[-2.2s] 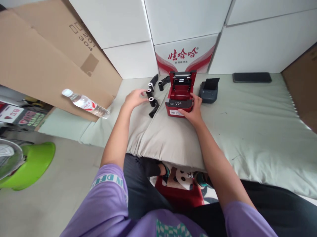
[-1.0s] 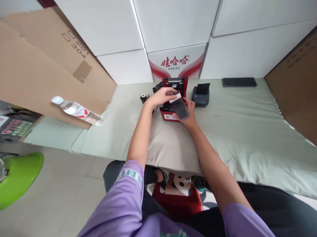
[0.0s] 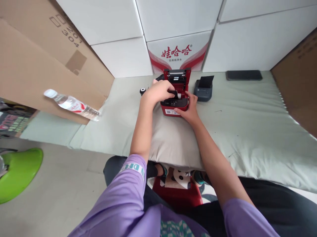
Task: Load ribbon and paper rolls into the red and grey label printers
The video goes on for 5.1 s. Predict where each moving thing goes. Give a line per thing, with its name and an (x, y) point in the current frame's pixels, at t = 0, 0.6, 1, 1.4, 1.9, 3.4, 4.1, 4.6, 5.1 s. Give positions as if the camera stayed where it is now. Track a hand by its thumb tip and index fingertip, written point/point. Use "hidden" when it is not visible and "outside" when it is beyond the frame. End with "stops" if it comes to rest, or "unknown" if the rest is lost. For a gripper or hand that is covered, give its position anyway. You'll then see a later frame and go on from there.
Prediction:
red label printer: (175, 105) (175, 104) (175, 104) (175, 101) (175, 101) (177, 101) (176, 99) (178, 92) (176, 86)
left hand: (173, 96)/(173, 97) (180, 91)/(177, 88) (180, 88)/(179, 87) (178, 95)/(177, 92) (173, 82)/(173, 84) (166, 95)/(170, 86) (156, 96)/(165, 97) (174, 100)/(167, 87) (174, 98)/(170, 100)
right hand: (173, 111)/(184, 92) (172, 111)/(185, 92) (172, 111)/(184, 92) (173, 111)/(193, 88) (173, 111)/(181, 94) (190, 95)/(187, 90) (173, 117)/(184, 90) (176, 105)/(191, 90) (178, 106)/(186, 90)

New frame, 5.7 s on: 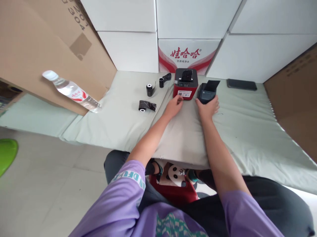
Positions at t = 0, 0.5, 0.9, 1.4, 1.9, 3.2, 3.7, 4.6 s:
small grey label printer: (207, 94) (210, 97) (190, 108) (188, 109) (188, 108) (186, 110) (186, 112) (182, 117)
black roll with white core: (143, 106) (143, 106) (143, 106) (142, 107) (147, 94) stops
left hand: (181, 102)/(182, 100) (181, 104)/(184, 100) (174, 95)/(178, 95) (144, 111)/(142, 104) (147, 96)/(148, 92) (172, 115)/(180, 105) (170, 115)/(179, 106) (168, 106)/(175, 100)
right hand: (197, 102)/(215, 95) (199, 104)/(219, 96) (181, 116)/(200, 104) (179, 116)/(198, 104) (179, 116)/(198, 103) (186, 112)/(194, 102) (189, 112)/(198, 100) (190, 109)/(190, 103)

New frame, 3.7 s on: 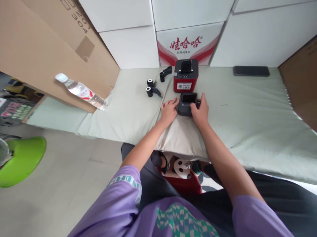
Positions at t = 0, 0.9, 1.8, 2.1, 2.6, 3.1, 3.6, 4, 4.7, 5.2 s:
small grey label printer: (188, 105) (183, 110) (181, 112) stops
black roll with white core: (149, 92) (149, 92) (149, 92) (149, 92) (149, 92) hidden hidden hidden (146, 90) (181, 103)
black roll with white core: hidden (182, 105) (182, 105) (182, 105) (183, 105) (153, 78) (161, 78) (163, 82) stops
left hand: (172, 109)/(180, 100) (170, 100)/(176, 94) (178, 100)/(182, 91) (173, 96)/(177, 91) (180, 107)/(185, 105) (161, 80)/(158, 75) (167, 78)/(162, 75) (168, 86)/(161, 77) (149, 84)/(145, 79) (184, 106)/(187, 96)
right hand: (190, 105)/(200, 92) (191, 102)/(191, 96) (188, 105)/(189, 101) (192, 102)/(193, 99) (194, 100)/(194, 99) stops

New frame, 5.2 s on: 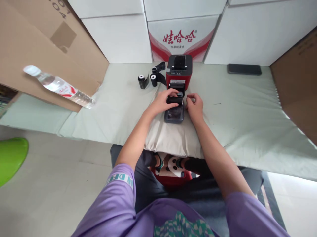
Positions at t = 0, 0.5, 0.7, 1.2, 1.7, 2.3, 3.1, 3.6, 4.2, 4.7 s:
small grey label printer: (174, 113) (174, 113) (174, 113) (175, 113) (174, 112) (174, 111) (175, 111) (190, 97) (206, 84) (206, 87)
left hand: (177, 105)/(180, 94) (177, 105)/(179, 100) (177, 103)/(178, 104) (174, 112)/(175, 108) (176, 105)/(172, 104) (172, 107)/(177, 95) (165, 91)/(169, 89) (165, 90)/(165, 84) (164, 89)/(164, 84) (170, 93)/(167, 85)
right hand: (186, 98)/(187, 97) (187, 96)/(186, 97) (186, 96)/(186, 96) (183, 97)/(183, 88) (181, 99)/(177, 99) (179, 103)/(177, 95) (171, 118)/(187, 103) unknown

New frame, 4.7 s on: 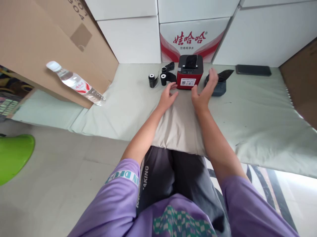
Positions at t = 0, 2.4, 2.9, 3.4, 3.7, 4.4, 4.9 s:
red label printer: (190, 72) (191, 81) (189, 94) (187, 94) stops
left hand: (179, 91)/(177, 83) (181, 83)/(181, 82) (173, 87)/(178, 86) (176, 92)/(176, 79) (176, 92)/(178, 79) (176, 93)/(175, 78) (176, 92)/(174, 77)
right hand: (194, 86)/(208, 68) (192, 97)/(205, 78) (196, 95)/(203, 87) unknown

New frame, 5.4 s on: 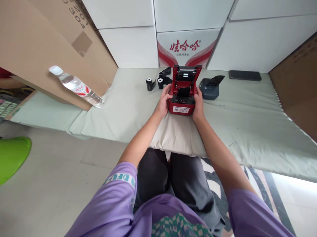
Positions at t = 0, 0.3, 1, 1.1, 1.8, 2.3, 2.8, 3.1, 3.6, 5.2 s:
black roll with white core: (183, 94) (183, 94) (183, 94) (183, 94) (183, 92) (156, 74) (136, 86) (144, 91) (146, 93) hidden
black roll with white core: (160, 83) (160, 83) (160, 83) (160, 83) (160, 83) (160, 83) (160, 83) (160, 83) (160, 83) (153, 64)
left hand: (172, 95)/(172, 82) (171, 95)/(173, 83) (168, 89)/(173, 86) (168, 89)/(172, 86) (181, 95)/(183, 97) (164, 73)/(158, 71) (139, 81)/(134, 85) (151, 90)/(145, 90) (150, 94)/(148, 92) (163, 60)/(157, 64)
right hand: (195, 94)/(194, 84) (195, 94)/(194, 86) (197, 94)/(194, 86) (200, 92)/(194, 86) (199, 91)/(194, 89) (197, 91)/(192, 90) stops

